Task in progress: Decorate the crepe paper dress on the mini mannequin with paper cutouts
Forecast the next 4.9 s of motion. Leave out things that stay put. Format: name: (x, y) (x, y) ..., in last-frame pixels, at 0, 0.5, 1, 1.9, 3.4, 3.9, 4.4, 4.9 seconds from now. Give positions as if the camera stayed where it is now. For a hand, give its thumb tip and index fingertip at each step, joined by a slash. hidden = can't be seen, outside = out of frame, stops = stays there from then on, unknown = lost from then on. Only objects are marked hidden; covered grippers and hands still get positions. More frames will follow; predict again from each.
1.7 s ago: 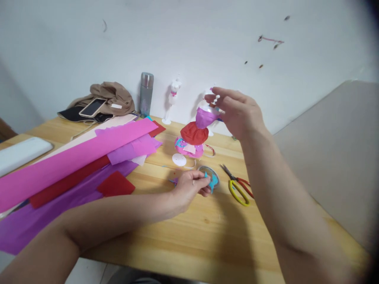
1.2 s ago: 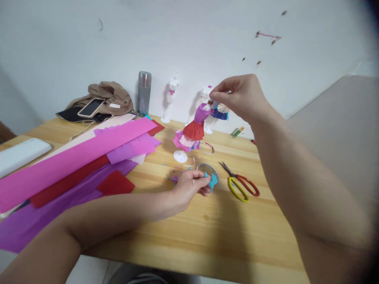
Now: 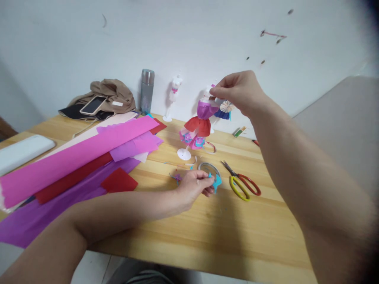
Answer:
small turquoise paper cutout: (216, 181) (216, 181) (216, 181) (216, 181) (215, 166) (212, 171) (209, 171) (210, 174)
left hand: (225, 179)/(214, 185) (224, 179)/(213, 185) (222, 179)/(213, 185) (221, 180)/(213, 185) (219, 167)/(214, 167) (219, 174)/(217, 169) (207, 157)/(210, 169) (219, 175)/(207, 175)
right hand: (209, 93)/(214, 96) (210, 93)/(214, 95) (208, 93)/(214, 94) (211, 94)/(212, 90) (236, 115)/(235, 121) (221, 170)/(209, 175) (210, 174)/(214, 178) (208, 175)/(213, 180)

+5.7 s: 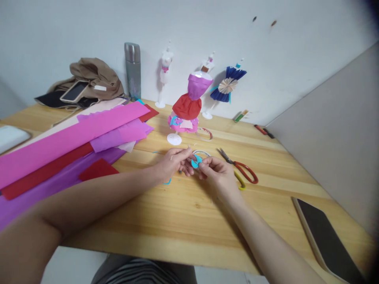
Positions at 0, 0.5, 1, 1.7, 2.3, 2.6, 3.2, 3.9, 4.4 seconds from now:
small turquoise paper cutout: (196, 162) (200, 157) (203, 152) (195, 158) (196, 160) (197, 162) (200, 153) (197, 155) (203, 141)
left hand: (197, 146)/(196, 161) (187, 138)/(193, 160) (196, 149)/(197, 164) (199, 158)/(195, 164) (200, 160)/(193, 160) (202, 159)/(195, 162) (189, 141)/(193, 160) (197, 156)/(192, 159) (193, 153)/(194, 154)
right hand: (194, 162)/(201, 170) (197, 158)/(203, 165) (206, 153)/(206, 158) (199, 160)/(197, 156) (194, 161)/(199, 167) (192, 163)/(199, 168) (197, 156)/(203, 161) (196, 156)/(200, 159) (200, 142)/(205, 146)

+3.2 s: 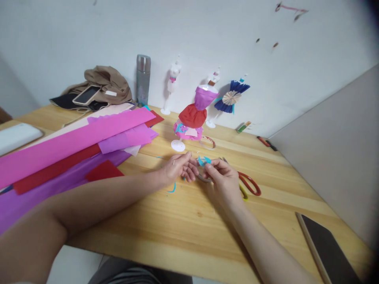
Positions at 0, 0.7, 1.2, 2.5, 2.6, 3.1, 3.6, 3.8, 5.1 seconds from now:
small turquoise paper cutout: (204, 161) (201, 162) (208, 149) (202, 132) (202, 132) (202, 132) (205, 141) (208, 154) (201, 166)
left hand: (194, 148)/(197, 167) (201, 163)/(196, 166) (197, 160)/(198, 161) (205, 140)/(199, 140) (206, 140)/(199, 141) (203, 137)/(200, 138) (209, 152)/(206, 149) (210, 160)/(206, 154) (203, 164)/(197, 167)
right hand: (202, 163)/(207, 169) (200, 163)/(203, 167) (205, 150)/(210, 154) (199, 132)/(204, 136) (200, 131)/(204, 137) (200, 133)/(205, 137) (206, 142)/(208, 141) (209, 154)/(211, 155) (195, 168)/(201, 175)

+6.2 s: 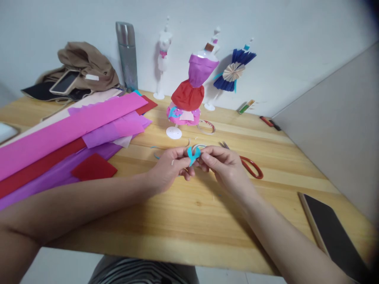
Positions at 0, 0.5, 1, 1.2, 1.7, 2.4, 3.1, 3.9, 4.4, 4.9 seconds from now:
small turquoise paper cutout: (193, 156) (194, 155) (196, 156) (202, 153) (193, 153) (197, 164) (203, 168) (206, 178) (207, 176) (204, 165)
scissors with yellow and red handles: (243, 161) (243, 161) (243, 161) (243, 161) (239, 161) (237, 161) (244, 174) (236, 177) (231, 179) (236, 185)
left hand: (202, 161)/(195, 162) (204, 161)/(193, 163) (202, 163)/(196, 165) (198, 158)/(199, 151) (200, 155)/(191, 159) (204, 166)/(193, 165) (208, 175)/(200, 174) (211, 188)/(204, 185) (213, 185)/(205, 184) (207, 171)/(195, 174)
right hand: (195, 154)/(198, 160) (196, 155)/(202, 154) (198, 154)/(202, 159) (203, 150)/(207, 155) (209, 143)/(207, 154) (236, 167)/(238, 158) (265, 195)/(225, 173) unknown

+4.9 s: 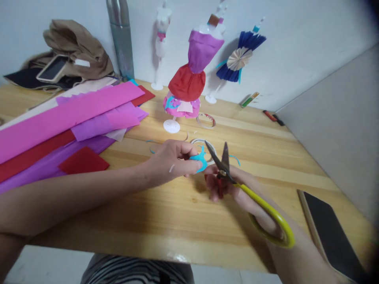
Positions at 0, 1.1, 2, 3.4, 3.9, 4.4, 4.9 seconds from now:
small turquoise paper cutout: (201, 161) (199, 168) (198, 171) (198, 168) (198, 168) (199, 166) (201, 165)
scissors with yellow and red handles: (235, 183) (223, 190) (224, 191) (226, 189) stops
left hand: (204, 167)/(190, 171) (199, 172)/(197, 176) (201, 174)/(197, 177) (196, 170)/(193, 176) (201, 170)/(197, 175) stops
right hand: (216, 187)/(202, 174) (208, 196)/(194, 188) (214, 197)/(192, 188) (211, 190)/(195, 187) (211, 193)/(195, 189) (214, 192)/(198, 189) (213, 191)/(200, 188)

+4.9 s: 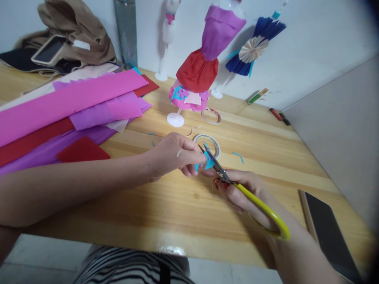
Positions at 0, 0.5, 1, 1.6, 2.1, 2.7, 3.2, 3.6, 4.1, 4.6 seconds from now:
small turquoise paper cutout: (208, 161) (208, 161) (207, 160) (204, 165) (197, 160) (199, 171) (206, 155) (201, 156) (198, 130) (192, 125)
scissors with yellow and red handles: (235, 185) (235, 184) (234, 183) (253, 163) (227, 139) (250, 159) (244, 134) (233, 137) (234, 137) (211, 151)
left hand: (207, 164)/(203, 169) (213, 167)/(206, 170) (210, 165)/(207, 171) (205, 167)/(201, 173) (204, 155)/(198, 162) (215, 149)/(214, 178) (219, 154)/(202, 159) (213, 146)/(201, 158) (204, 131)/(197, 142) (196, 125)/(189, 137)
right hand: (220, 188)/(204, 184) (223, 186)/(201, 183) (221, 185)/(198, 176) (220, 163)/(223, 153) (196, 147)/(206, 134) (211, 167)/(208, 146) (224, 141)/(214, 124) (204, 146)/(207, 131) (229, 134)/(205, 133) (206, 151)/(188, 154)

